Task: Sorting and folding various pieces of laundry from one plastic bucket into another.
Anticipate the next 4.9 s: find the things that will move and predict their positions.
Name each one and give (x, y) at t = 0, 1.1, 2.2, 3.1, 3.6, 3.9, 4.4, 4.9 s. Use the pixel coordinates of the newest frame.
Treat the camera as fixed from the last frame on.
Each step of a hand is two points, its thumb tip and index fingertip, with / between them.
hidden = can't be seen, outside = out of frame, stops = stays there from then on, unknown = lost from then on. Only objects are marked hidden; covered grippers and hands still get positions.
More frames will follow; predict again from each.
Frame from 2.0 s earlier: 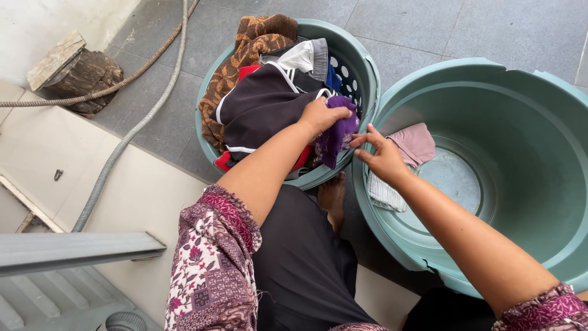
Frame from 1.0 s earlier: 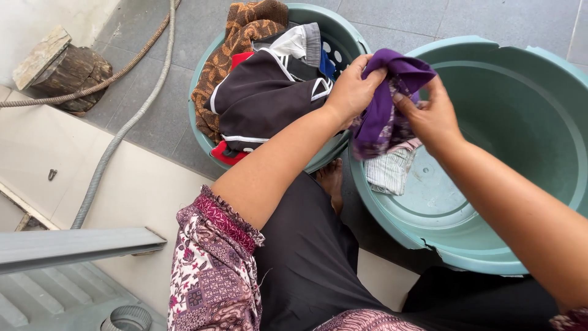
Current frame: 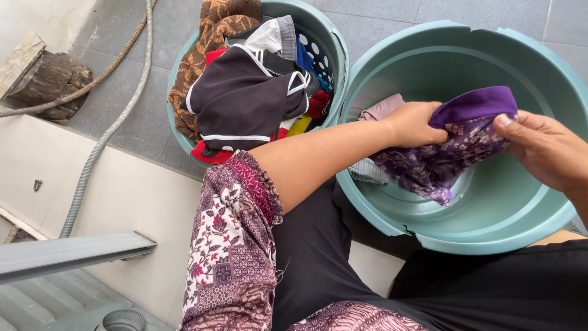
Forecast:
purple floral garment: (450, 145) (477, 133) (493, 128) (497, 100) (475, 108) (475, 104) (477, 146) (472, 131)
left hand: (440, 137)/(440, 124) (397, 122)/(409, 113) (367, 98)/(367, 91) (388, 24)/(396, 30) (469, 95)/(486, 66) (470, 23)/(478, 17) (438, 136)/(450, 81) (472, 85)/(462, 76)
right hand: (505, 120)/(483, 128) (567, 96)/(550, 84) outside outside (488, 140)/(524, 66) (472, 160)/(468, 144) (513, 105)/(490, 108) (526, 102)/(515, 76)

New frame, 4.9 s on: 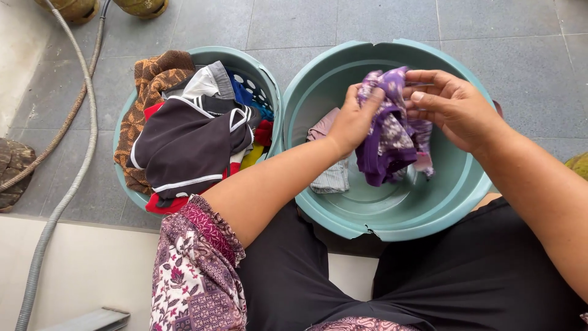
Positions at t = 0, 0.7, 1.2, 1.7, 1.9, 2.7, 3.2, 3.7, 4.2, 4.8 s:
purple floral garment: (390, 129) (375, 148) (366, 140) (378, 142) (383, 131) (375, 119) (388, 114) (389, 128) (397, 117) (408, 140)
left hand: (377, 93)/(373, 86) (383, 135)/(369, 105) (356, 114)/(365, 96) (389, 111)/(365, 103) (410, 146)/(385, 107) (375, 91)/(369, 88) (335, 96)/(336, 95) (316, 84)/(322, 82) (330, 78)/(325, 75) (337, 76)/(339, 79)
right hand: (417, 98)/(406, 78) (399, 115)/(395, 104) (401, 117)/(395, 96) (392, 107)/(388, 102) (399, 94)/(403, 85) (380, 107)/(391, 112) (447, 74)/(452, 66) (459, 87)/(461, 82) (469, 78)/(474, 67) (497, 62)/(496, 60)

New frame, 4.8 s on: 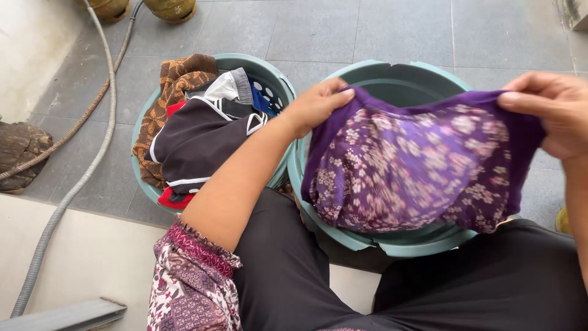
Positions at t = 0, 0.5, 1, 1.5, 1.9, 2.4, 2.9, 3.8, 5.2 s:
purple floral garment: (415, 161) (403, 158) (397, 160) (379, 165) (377, 170) (376, 170) (374, 173) stops
left hand: (351, 94)/(353, 97) (350, 111)/(351, 117) (341, 109)/(342, 116) (381, 119)/(381, 115) (385, 124)/(385, 115) (390, 133)/(396, 124) (396, 132)/(390, 123) (398, 138)/(401, 129) (388, 136)/(386, 129)
right hand: (507, 95)/(506, 93) (483, 116)/(478, 104) (465, 127)/(453, 116) (402, 138)/(395, 114) (407, 134)/(405, 102) (396, 140)/(404, 107) (398, 141)/(409, 130) (397, 148)/(407, 133) (395, 143)/(398, 123)

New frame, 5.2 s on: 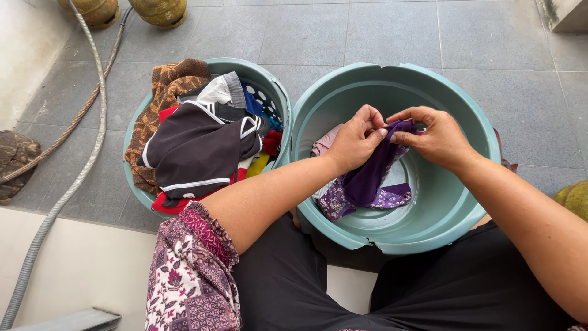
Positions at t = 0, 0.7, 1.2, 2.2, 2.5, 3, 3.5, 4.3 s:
purple floral garment: (369, 172) (374, 169) (386, 163) (382, 172) (380, 171) (380, 173) (387, 165) (391, 165)
left hand: (382, 133)/(380, 127) (378, 135)/(375, 125) (381, 143)/(379, 132) (390, 142)/(376, 138) (375, 143)/(370, 144) (374, 149)/(361, 148) (383, 172)/(365, 153) (386, 171)/(372, 152)
right hand: (389, 141)/(392, 121) (389, 124)/(400, 118) (402, 109)/(415, 104) (388, 131)/(400, 124) (388, 128)/(397, 123) (390, 132)/(401, 125) (404, 128)/(413, 120) (398, 116)/(414, 115)

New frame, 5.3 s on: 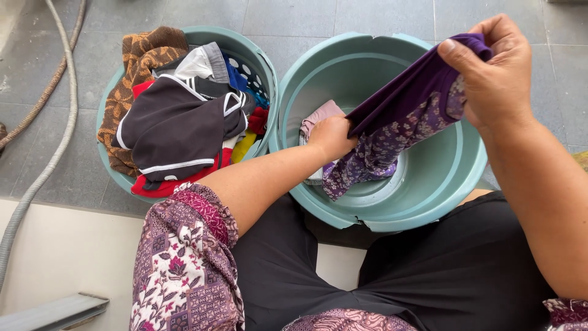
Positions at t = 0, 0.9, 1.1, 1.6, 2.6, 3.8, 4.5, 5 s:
purple floral garment: (400, 115) (411, 78) (418, 81) (407, 108) (382, 115) (399, 128) (377, 99) (385, 115)
left hand: (350, 140)/(348, 135) (316, 63)/(333, 42) (356, 72)/(352, 64) (327, 53)/(362, 91) (342, 117)/(344, 97) (368, 130)/(380, 136) (375, 98)/(380, 77) (356, 84)/(371, 90)
right hand: (448, 45)/(474, 43) (520, 15)/(547, 6) (524, 20)/(541, 22) (506, 35)/(497, 40) (474, 72)/(480, 46) (473, 60)/(478, 59) (405, 113)/(398, 104) (417, 123)/(409, 119)

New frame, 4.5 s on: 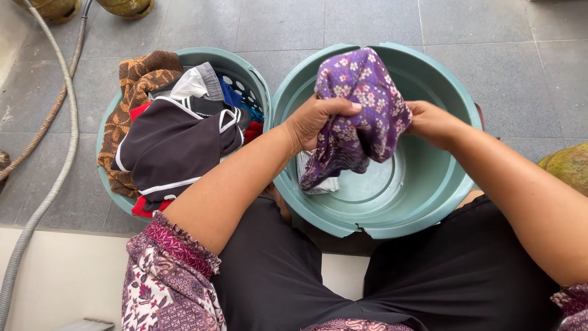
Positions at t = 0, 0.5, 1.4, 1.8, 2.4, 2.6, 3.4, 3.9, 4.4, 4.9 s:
purple floral garment: (360, 110) (370, 125) (386, 127) (384, 116) (363, 139) (360, 135) (370, 126) (370, 123) (370, 131) (368, 137)
left hand: (355, 111)/(360, 91) (338, 99)/(353, 103) (328, 89)/(343, 98) (330, 88)/(344, 97) (324, 98)/(334, 112) (328, 107)/(328, 116) (335, 113)/(336, 94) (334, 116)/(330, 97) (319, 122)/(335, 98) (332, 131)/(357, 131)
right hand: (391, 122)/(382, 113) (403, 130)/(394, 126) (499, 91)/(493, 103) (468, 72)/(466, 91) (438, 59)/(384, 82) (386, 113)/(384, 92) (397, 100)/(405, 90) (398, 102)/(403, 89) (394, 106)/(397, 96) (393, 111)/(395, 102)

